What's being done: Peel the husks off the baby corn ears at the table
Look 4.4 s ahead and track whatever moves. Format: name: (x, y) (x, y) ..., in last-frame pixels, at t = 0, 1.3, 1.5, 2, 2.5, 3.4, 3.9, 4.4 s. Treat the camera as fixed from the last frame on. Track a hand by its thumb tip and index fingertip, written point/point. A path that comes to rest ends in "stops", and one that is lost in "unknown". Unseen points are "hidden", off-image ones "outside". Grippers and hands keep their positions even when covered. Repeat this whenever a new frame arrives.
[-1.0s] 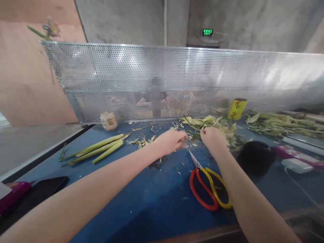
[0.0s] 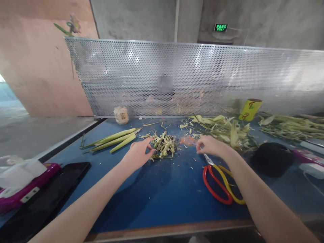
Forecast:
clump of shredded corn husk bits: (164, 146) (164, 146) (164, 146) (164, 146) (164, 146) (157, 146) (157, 145) (156, 144)
left hand: (153, 149)/(154, 141) (159, 157)/(161, 139) (162, 158)/(167, 139) (161, 158)/(170, 141) (158, 149)/(165, 137) (150, 142)/(141, 125) (150, 138)/(145, 128) (151, 149)/(141, 121)
right hand: (199, 147)/(197, 148) (199, 140)/(200, 140) (197, 141)/(199, 140) (192, 154)/(194, 153) (186, 141)/(185, 119) (163, 139)/(157, 136) (161, 147)/(159, 146) (162, 144)/(159, 145)

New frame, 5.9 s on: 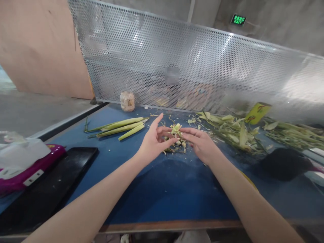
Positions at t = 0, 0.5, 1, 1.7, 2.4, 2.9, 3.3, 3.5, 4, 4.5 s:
left hand: (176, 138)/(162, 114) (174, 138)/(165, 121) (177, 141)/(169, 125) (181, 148)/(174, 133) (178, 147)/(171, 130) (173, 134)/(165, 119) (175, 139)/(167, 121) (176, 140)/(168, 122) (176, 140)/(169, 122) (175, 137)/(165, 117)
right hand: (181, 135)/(179, 132) (180, 136)/(180, 137) (179, 136)/(179, 137) (176, 140)/(177, 143) (178, 139)/(172, 135) (179, 138)/(178, 132) (180, 136)/(180, 135) (179, 137)/(179, 137) (177, 138)/(177, 140) (177, 136)/(175, 138)

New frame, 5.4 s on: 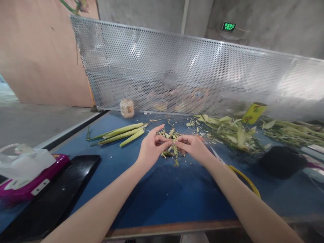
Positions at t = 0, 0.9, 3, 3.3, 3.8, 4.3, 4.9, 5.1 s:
red and yellow scissors: (233, 172) (225, 172) (216, 121) (215, 121) (219, 122) (223, 123) (220, 149) (219, 157)
left hand: (172, 143)/(164, 126) (168, 139)/(162, 127) (172, 151)/(176, 148) (172, 151)/(175, 148) (172, 152)/(176, 150) (174, 153)/(177, 151) (169, 150)/(174, 149) (166, 148)/(176, 141)
right hand: (174, 143)/(175, 147) (220, 165)/(221, 167) (215, 123)/(217, 122) (215, 123)/(217, 121) unknown

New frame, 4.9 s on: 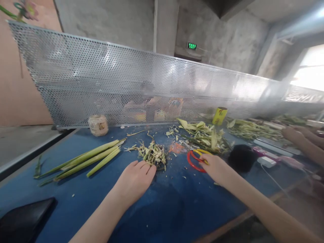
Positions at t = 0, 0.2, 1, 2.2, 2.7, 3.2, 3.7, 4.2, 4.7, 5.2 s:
red and yellow scissors: (197, 157) (198, 165) (202, 170) stops
long pale green corn husk: hidden hidden hidden hidden hidden (95, 141) (113, 129) (162, 141) (156, 152) (148, 162)
left hand: (148, 171)/(153, 169) (144, 170)/(155, 159) (99, 163)/(102, 157) (88, 153)/(88, 147) (98, 150)/(97, 141) (95, 139)/(95, 130) (110, 134)/(111, 123) (156, 157)/(164, 148) (150, 159)/(142, 144) (147, 157)/(141, 146)
right hand: (201, 162)/(200, 166) (205, 172)/(201, 167) (145, 164)/(152, 171) (154, 161)/(157, 170) (156, 158)/(157, 164) (157, 158)/(157, 164) (154, 156)/(154, 163) (156, 149)/(158, 150) (156, 148)/(158, 150) (155, 151)/(157, 156)

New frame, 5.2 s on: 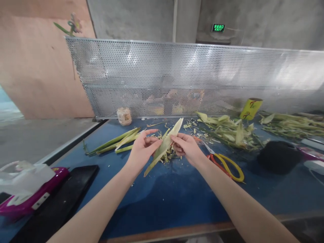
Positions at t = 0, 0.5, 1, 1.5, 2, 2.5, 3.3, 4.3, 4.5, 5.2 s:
long pale green corn husk: (165, 145) (166, 150) (177, 137) (184, 134) (166, 155) (165, 157) (173, 164) (174, 157) (183, 167) (182, 167)
left hand: (164, 140)/(158, 132) (165, 145)/(158, 133) (162, 140)/(154, 126) (145, 127)/(137, 116) (163, 140)/(157, 133) (164, 143)/(154, 128) (162, 139)/(156, 126) (166, 144)/(162, 134) (166, 142)/(160, 131) (166, 148)/(158, 133)
right hand: (171, 136)/(173, 142) (166, 143)/(167, 145) (175, 136)/(179, 138) (184, 131)/(188, 134) (167, 148)/(164, 151) (164, 150)/(163, 154) (166, 149)/(166, 155) (170, 139)/(170, 143) (169, 142)/(172, 148) (167, 146)/(169, 150)

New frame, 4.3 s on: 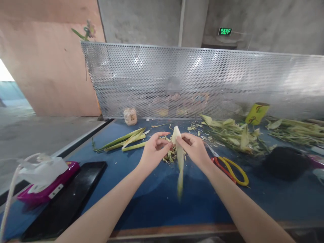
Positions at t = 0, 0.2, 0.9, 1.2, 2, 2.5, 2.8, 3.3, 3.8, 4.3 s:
long pale green corn husk: (180, 157) (188, 167) (187, 167) (186, 169) (185, 164) (177, 170) (179, 171) (182, 167) stops
left hand: (173, 144)/(169, 135) (173, 142)/(167, 132) (172, 148)/(164, 134) (170, 150)/(162, 133) (169, 147)/(160, 134) (174, 149)/(161, 133) (172, 149)/(162, 137) (170, 145)/(161, 136) stops
right hand: (177, 139)/(176, 143) (175, 142)/(178, 148) (173, 147)/(175, 150) (174, 149)/(177, 154) (179, 142)/(180, 145) (173, 148)/(176, 144) (171, 153)/(174, 149) (173, 152)/(175, 152) (188, 140)/(187, 142) (179, 144)/(178, 145)

